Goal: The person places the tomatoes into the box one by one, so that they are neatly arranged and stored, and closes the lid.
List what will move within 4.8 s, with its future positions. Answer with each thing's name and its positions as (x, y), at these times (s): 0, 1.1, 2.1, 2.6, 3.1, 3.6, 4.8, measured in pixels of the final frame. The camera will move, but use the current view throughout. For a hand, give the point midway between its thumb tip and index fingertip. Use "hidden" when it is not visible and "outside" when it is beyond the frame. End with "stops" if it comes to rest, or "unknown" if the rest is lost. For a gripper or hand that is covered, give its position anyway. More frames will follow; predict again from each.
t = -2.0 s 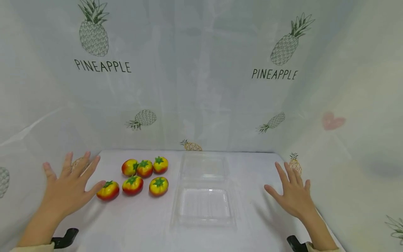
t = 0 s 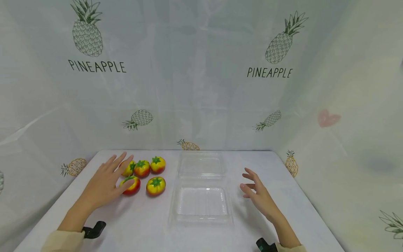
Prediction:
left hand: (131, 171) (141, 172) (144, 176) (146, 176) (149, 179) (155, 182) (157, 186)
right hand: (244, 178) (236, 191) (235, 196) stops

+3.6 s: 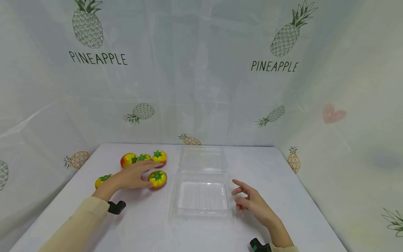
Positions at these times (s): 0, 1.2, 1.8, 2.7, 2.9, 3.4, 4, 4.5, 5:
red and yellow tomato: (157, 179) (158, 180) (161, 180) (161, 178) (161, 176) (161, 175) (162, 172) (165, 171) (170, 170)
left hand: (157, 176) (158, 180) (161, 181) (161, 178) (161, 177) (161, 176) (164, 173) (167, 172) (172, 171)

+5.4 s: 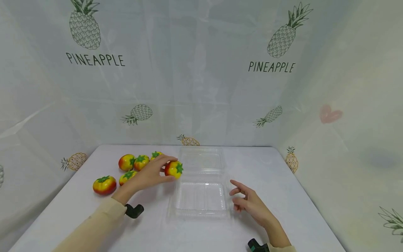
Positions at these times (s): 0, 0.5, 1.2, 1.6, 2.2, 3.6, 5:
red and yellow tomato: (174, 169) (184, 171) (197, 173) (203, 173) (213, 176) (218, 184) (219, 184)
left hand: (177, 172) (187, 173) (202, 175) (209, 176) (219, 179) (224, 189) (224, 187)

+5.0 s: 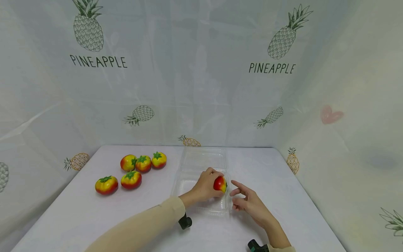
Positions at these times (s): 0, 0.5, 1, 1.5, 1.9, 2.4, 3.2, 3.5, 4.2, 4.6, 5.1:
red and yellow tomato: (131, 180) (131, 180) (131, 180) (131, 180) (131, 180) (131, 180) (131, 180) (131, 180) (134, 181) (135, 184) (138, 185)
left hand: (225, 187) (225, 187) (224, 187) (218, 183) (201, 176) (171, 169) (137, 169) (135, 173) (137, 180) (139, 183) (142, 186)

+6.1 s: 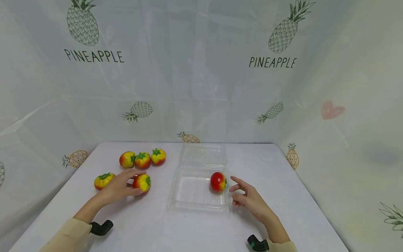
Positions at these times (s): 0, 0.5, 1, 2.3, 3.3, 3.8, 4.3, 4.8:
red and yellow tomato: (142, 183) (144, 183) (150, 176) (191, 174) (201, 180) stops
left hand: (143, 184) (147, 183) (153, 177) (196, 175) (207, 180) stops

